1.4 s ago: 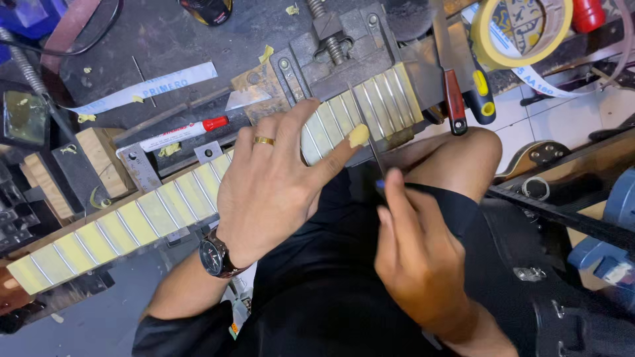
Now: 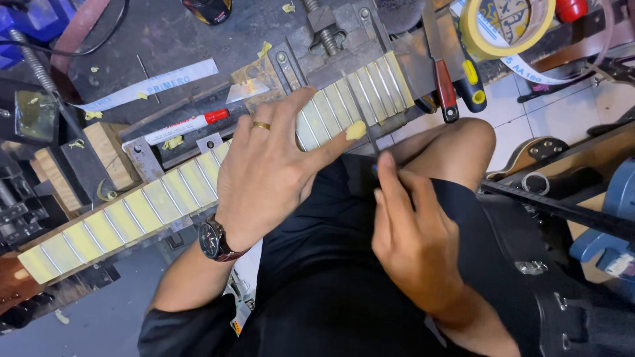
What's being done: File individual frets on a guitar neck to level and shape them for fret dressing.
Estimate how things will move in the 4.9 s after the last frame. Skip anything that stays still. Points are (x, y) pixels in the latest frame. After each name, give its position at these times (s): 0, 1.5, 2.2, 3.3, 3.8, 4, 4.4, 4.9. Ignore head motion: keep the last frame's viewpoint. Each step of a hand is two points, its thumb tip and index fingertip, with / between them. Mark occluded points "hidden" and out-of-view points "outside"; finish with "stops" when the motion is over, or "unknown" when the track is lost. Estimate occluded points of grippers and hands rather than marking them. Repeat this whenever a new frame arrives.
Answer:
fret file with black and blue handle: (374, 151) (393, 190) (372, 136) (387, 177) (410, 144) (402, 180) (393, 186) (392, 188)
left hand: (309, 137)/(355, 126) (294, 134)/(355, 118) (300, 139)/(356, 117) (301, 140)/(354, 122) (315, 138)/(351, 126) (313, 138)/(353, 132) (303, 136)/(361, 119) (296, 145)/(353, 119)
right hand: (383, 189)/(383, 160) (404, 233)/(408, 209) (387, 182)/(388, 147) (401, 219)/(403, 188) (427, 189)/(433, 152) (419, 225)/(425, 196) (405, 227)/(400, 203) (406, 223)/(398, 204)

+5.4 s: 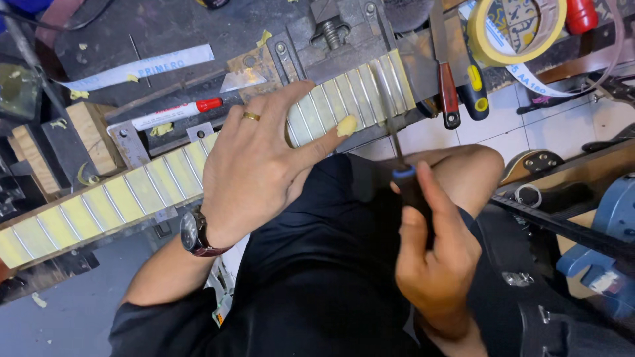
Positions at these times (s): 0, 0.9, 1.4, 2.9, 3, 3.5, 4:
fret file with black and blue handle: (399, 157) (372, 148) (382, 177) (385, 186) (368, 140) (389, 163) (377, 171)
left hand: (308, 137)/(346, 132) (304, 140)/(348, 126) (302, 139)/(348, 123) (306, 143)/(356, 129) (309, 145)/(355, 132) (308, 136)/(357, 135) (305, 136)/(361, 125)
right hand: (416, 208)/(424, 170) (383, 191)/(386, 157) (394, 219)/(398, 186) (392, 225)/(394, 196) (379, 181)/(379, 147) (399, 217)/(407, 179) (387, 216)/(390, 183)

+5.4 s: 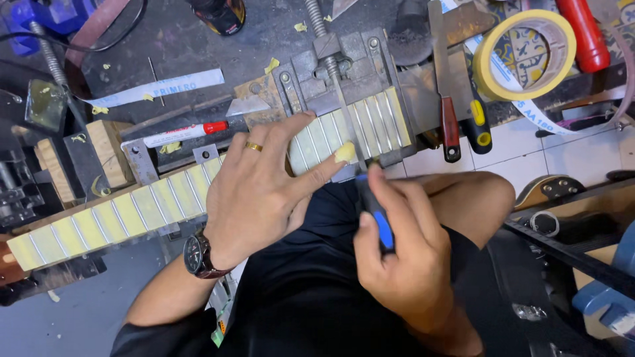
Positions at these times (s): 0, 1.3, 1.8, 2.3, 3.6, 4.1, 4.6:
fret file with black and blue handle: (360, 163) (382, 208) (362, 163) (366, 169) (370, 180) (378, 223) (379, 227)
left hand: (304, 166)/(345, 153) (297, 167)/(349, 152) (317, 167)/(342, 141) (304, 168)/(346, 157) (305, 162)/(349, 168) (308, 163)/(356, 162) (307, 169)/(349, 161)
right hand: (369, 212)/(372, 169) (391, 259)/(398, 226) (376, 217)/(376, 171) (378, 222)/(383, 178) (380, 233)/(387, 192) (387, 273)/(396, 242) (386, 273)/(394, 245)

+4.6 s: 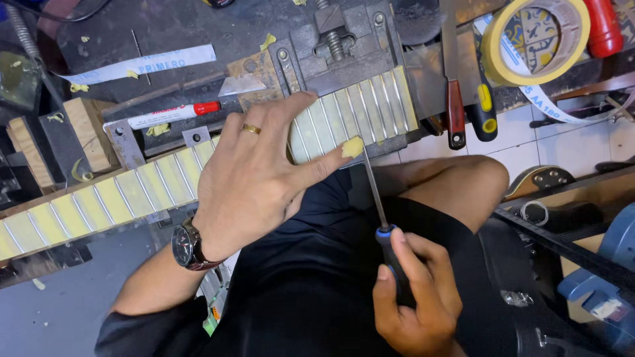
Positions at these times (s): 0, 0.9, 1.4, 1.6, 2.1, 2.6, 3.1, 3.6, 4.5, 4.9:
fret file with black and blue handle: (382, 215) (387, 218) (384, 203) (367, 154) (381, 191) (383, 195) (385, 204) (380, 204) (373, 170) (380, 194)
left hand: (307, 153)/(352, 146) (302, 153)/(352, 140) (305, 151)/(349, 136) (309, 155)/(352, 140) (302, 158)/(349, 143) (300, 157)/(347, 143) (320, 150)/(349, 142) (315, 148)/(355, 147) (295, 152)/(353, 137) (295, 151)/(356, 133)
right hand: (389, 263)/(398, 234) (395, 268)/(404, 237) (394, 252)/(402, 219) (380, 206)/(378, 165) (393, 242)/(396, 204) (394, 243)/(397, 207) (394, 257)/(407, 225) (389, 246)/(385, 225) (382, 218)/(383, 185) (389, 245)/(394, 214)

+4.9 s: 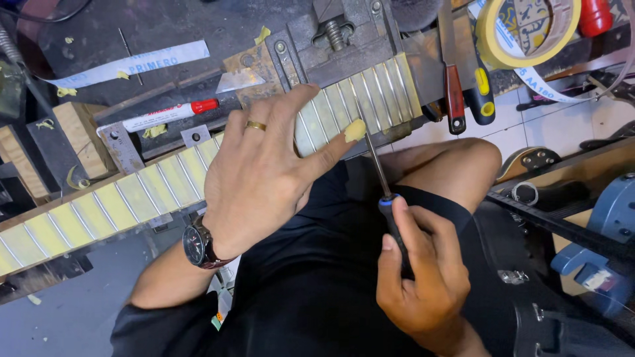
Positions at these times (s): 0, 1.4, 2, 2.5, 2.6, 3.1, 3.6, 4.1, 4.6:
fret file with black and blue handle: (384, 184) (381, 176) (367, 136) (417, 137) (435, 166) (392, 198) (390, 201) (430, 173) (387, 198)
left hand: (295, 146)/(358, 125) (302, 150)/(345, 127) (312, 145)/(341, 120) (334, 150)/(339, 128) (330, 146)/(338, 126) (325, 141)/(357, 123) (300, 142)/(357, 125) (329, 144)/(346, 137) (315, 141)/(358, 135)
right hand: (395, 235)/(399, 203) (396, 229)/(377, 196) (381, 190)/(368, 146) (420, 191)/(431, 154) (435, 223)/(451, 186) (403, 235)/(397, 218) (399, 247)/(401, 220) (434, 228)/(452, 192) (400, 236)/(392, 218)

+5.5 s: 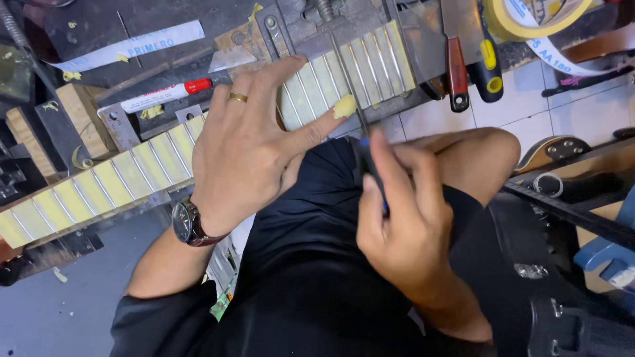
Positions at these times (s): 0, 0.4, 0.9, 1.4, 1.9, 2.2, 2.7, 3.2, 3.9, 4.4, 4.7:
fret file with black and blue handle: (362, 124) (387, 161) (362, 118) (384, 181) (369, 112) (377, 158) (385, 180) (383, 158) (393, 150) (382, 179) (394, 149)
left hand: (305, 113)/(353, 105) (312, 116)/(350, 114) (304, 116)/(351, 110) (298, 113)/(350, 108) (296, 122)/(349, 106) (294, 128)/(342, 107) (302, 120)/(349, 107) (308, 114)/(351, 112) (310, 117)/(342, 116) (296, 108)/(349, 110) (309, 115)/(347, 114)
right hand: (377, 176)/(378, 139) (401, 212)/(408, 177) (377, 167)/(372, 127) (395, 229)/(405, 198) (385, 165)/(387, 121) (389, 205)/(390, 170) (397, 227)/(401, 195) (400, 208)/(405, 169) (409, 209)/(415, 164) (394, 225)/(397, 193) (403, 203)/(415, 170)

